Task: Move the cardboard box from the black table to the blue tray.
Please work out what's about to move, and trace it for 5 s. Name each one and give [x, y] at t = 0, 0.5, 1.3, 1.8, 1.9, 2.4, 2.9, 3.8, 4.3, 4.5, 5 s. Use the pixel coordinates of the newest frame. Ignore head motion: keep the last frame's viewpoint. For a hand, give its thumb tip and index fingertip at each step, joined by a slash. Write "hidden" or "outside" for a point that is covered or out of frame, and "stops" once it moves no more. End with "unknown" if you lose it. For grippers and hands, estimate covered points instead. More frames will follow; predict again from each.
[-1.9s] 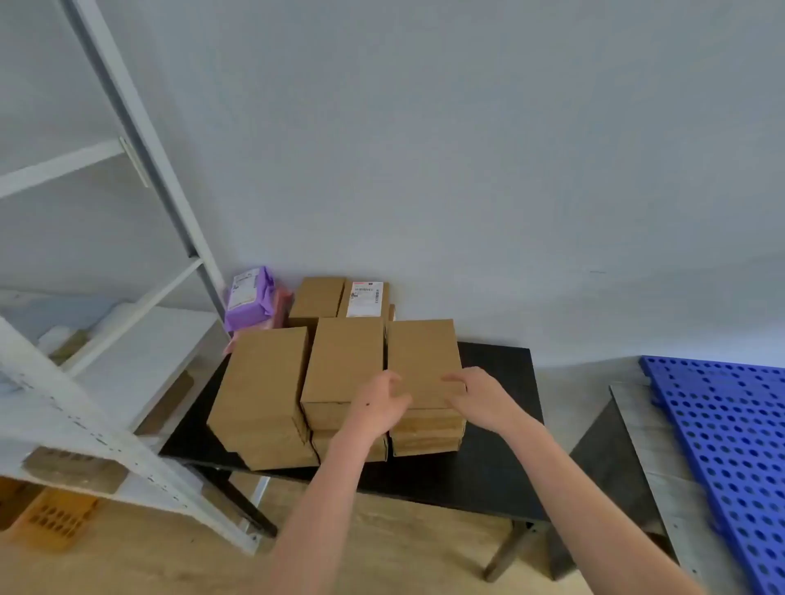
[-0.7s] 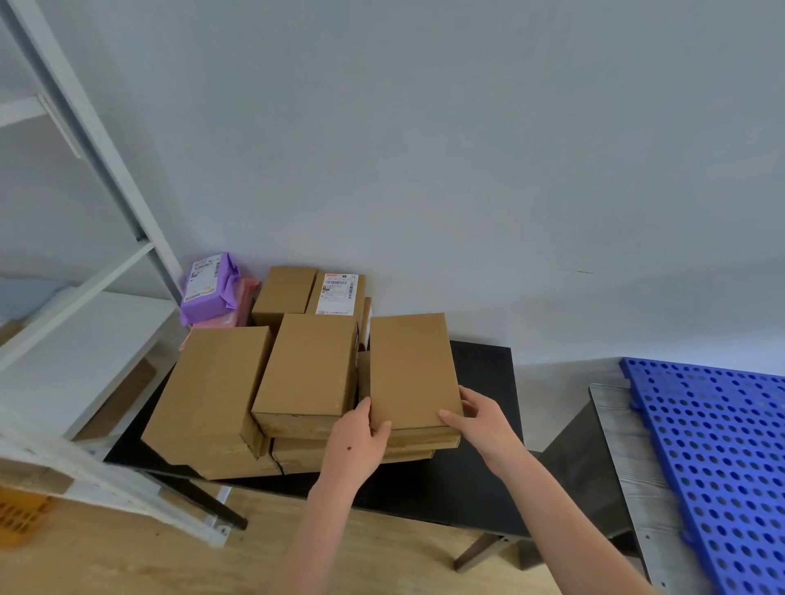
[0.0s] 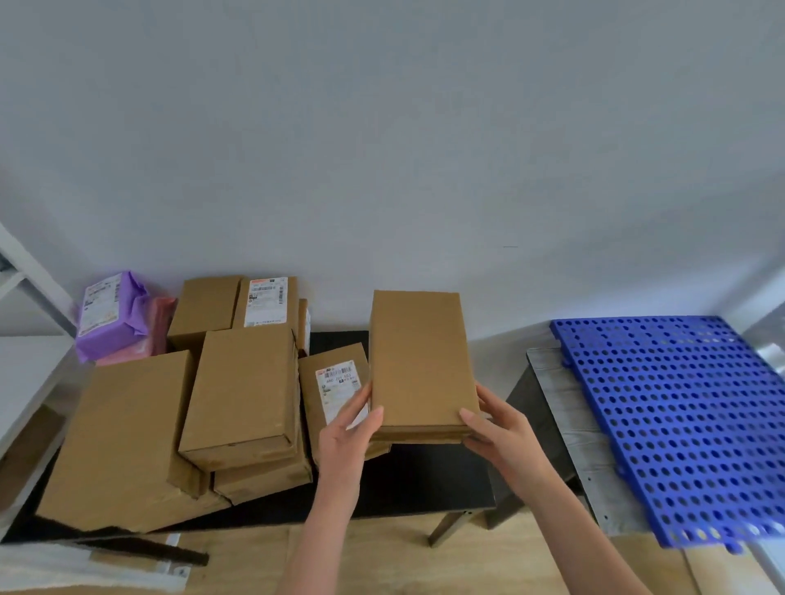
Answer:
cardboard box with yellow-marked label: [422, 363] [505, 390] [758, 438] outside outside outside [763, 358] [729, 350] stops
left hand: [386, 410]/[374, 382] [456, 443]/[456, 410] [720, 463]/[720, 475] outside outside outside/[784, 353] outside/[744, 351] [757, 358]/[732, 341] [758, 362]/[732, 346] [758, 363]/[730, 346] [768, 359]/[732, 343]
right hand: [458, 413]/[461, 380] [526, 448]/[571, 400] outside outside outside outside outside outside/[766, 351] outside/[769, 353] outside/[769, 353] outside

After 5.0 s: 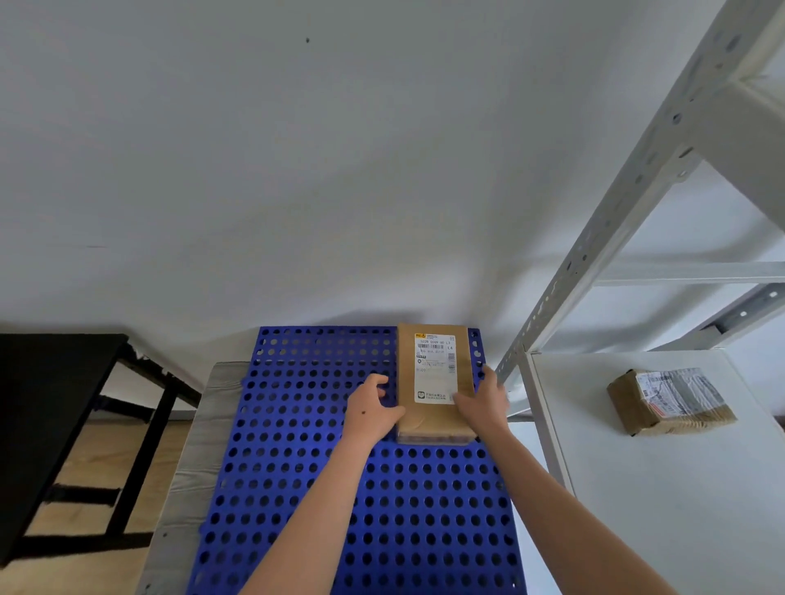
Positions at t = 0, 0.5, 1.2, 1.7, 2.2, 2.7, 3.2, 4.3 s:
left hand: [405, 407]/[388, 379] [314, 441]/[315, 437] outside outside outside outside outside outside
right hand: [456, 397]/[482, 368] [399, 413]/[386, 396] [211, 509]/[195, 503] outside outside outside outside outside

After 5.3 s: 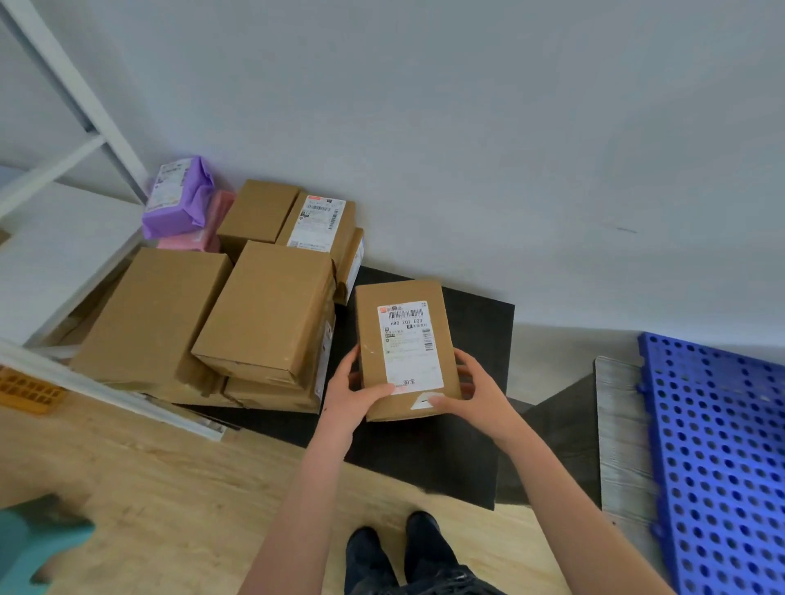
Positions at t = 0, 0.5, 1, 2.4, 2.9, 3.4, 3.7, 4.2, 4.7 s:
cardboard box with red-marked label and torn sticker: [407, 348] [453, 327] [537, 364] outside outside outside outside outside outside
left hand: [395, 385]/[359, 345] [426, 378]/[398, 313] [489, 426]/[476, 340] outside outside outside outside outside outside
right hand: [425, 397]/[445, 350] [479, 389]/[508, 337] [571, 465]/[609, 385] outside outside outside outside outside outside

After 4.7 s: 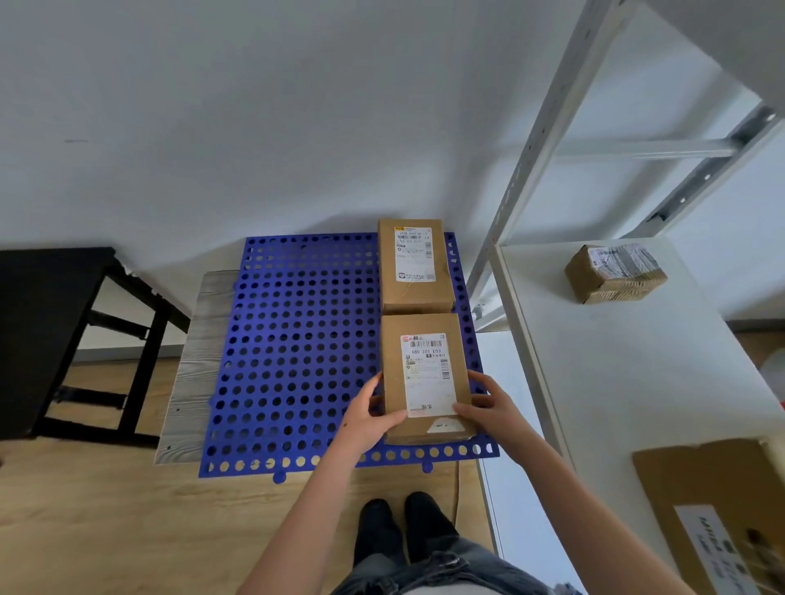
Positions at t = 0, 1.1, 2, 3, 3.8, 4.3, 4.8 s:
left hand: [408, 410]/[381, 371] [406, 396]/[382, 359] [413, 323]/[398, 289] [415, 325]/[401, 293] [320, 348]/[314, 333] [101, 465]/[82, 441] outside
right hand: [452, 407]/[463, 375] [455, 390]/[462, 361] [441, 319]/[442, 288] [446, 320]/[446, 290] [364, 328]/[351, 313] [151, 422]/[123, 408] outside

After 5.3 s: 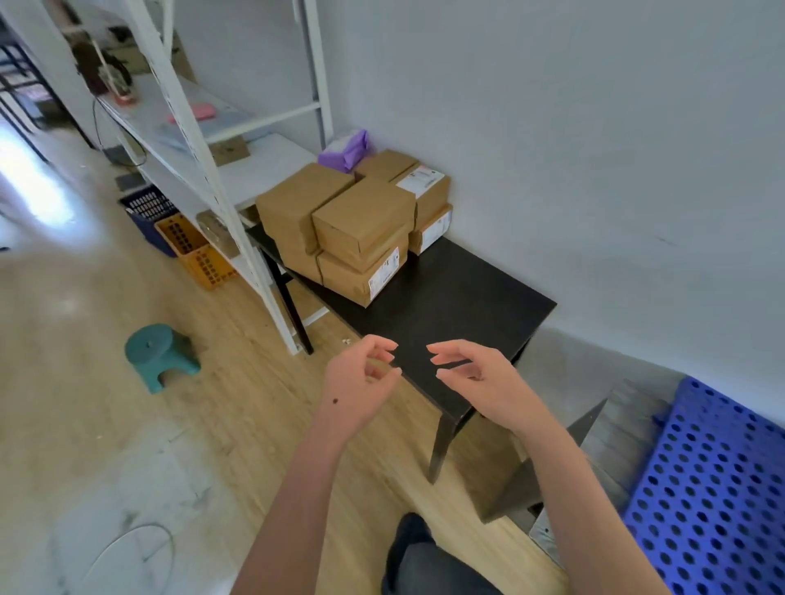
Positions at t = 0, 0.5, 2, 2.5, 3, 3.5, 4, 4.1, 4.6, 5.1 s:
plain-topped cardboard box with side label: [364, 220] [364, 220] [380, 230] [386, 225] [384, 219] [421, 231] [509, 288] [526, 321] [654, 445] outside
left hand: [399, 367]/[398, 346] [362, 269]/[364, 255] [359, 230]/[347, 232] [355, 214]/[353, 206] [346, 215]/[353, 206] [373, 235]/[390, 230] [454, 270]/[471, 255] [487, 309]/[490, 277] [632, 458]/[600, 372] [757, 428]/[716, 446]
right hand: [438, 369]/[424, 348] [390, 278]/[381, 263] [371, 235]/[407, 228] [376, 240]/[412, 230] [381, 231]/[422, 229] [403, 242]/[452, 243] [497, 328]/[531, 322] [513, 356]/[573, 363] [600, 481]/[707, 526] outside/[753, 520]

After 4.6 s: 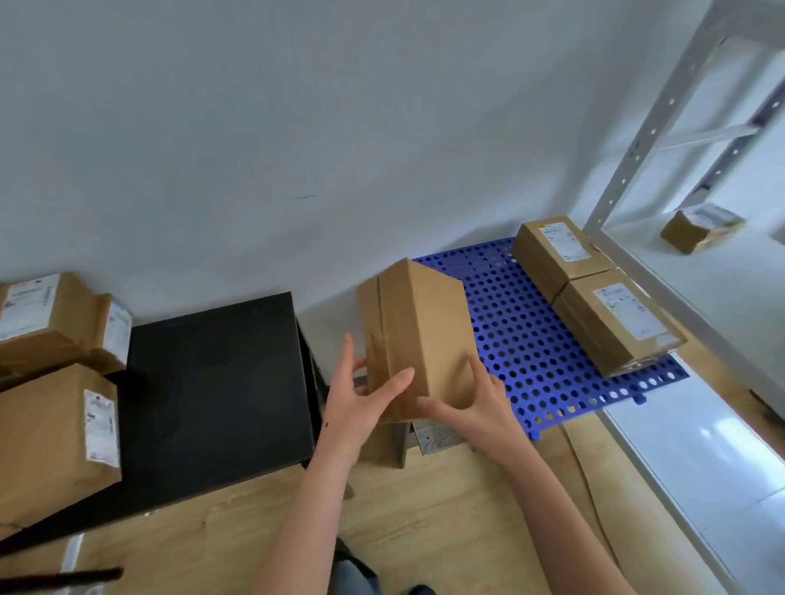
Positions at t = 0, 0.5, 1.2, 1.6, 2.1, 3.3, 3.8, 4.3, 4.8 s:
plain-topped cardboard box with side label: [416, 340] [474, 289] [511, 256] [532, 250] [521, 242] [520, 257] [522, 256] stops
left hand: [413, 371]/[352, 328] [438, 282]/[437, 302] [513, 268]/[479, 265] [541, 263]/[498, 270] [521, 259]/[477, 270] [532, 280]/[488, 265] [533, 279]/[489, 260] [530, 272]/[509, 258] [541, 287]/[526, 272]
right hand: [415, 399]/[470, 350] [526, 305]/[478, 323] [533, 276]/[531, 286] [540, 276]/[551, 260] [547, 258]/[548, 242] [559, 272]/[557, 249] [560, 273]/[557, 250] [573, 268]/[562, 253] [579, 272]/[562, 264]

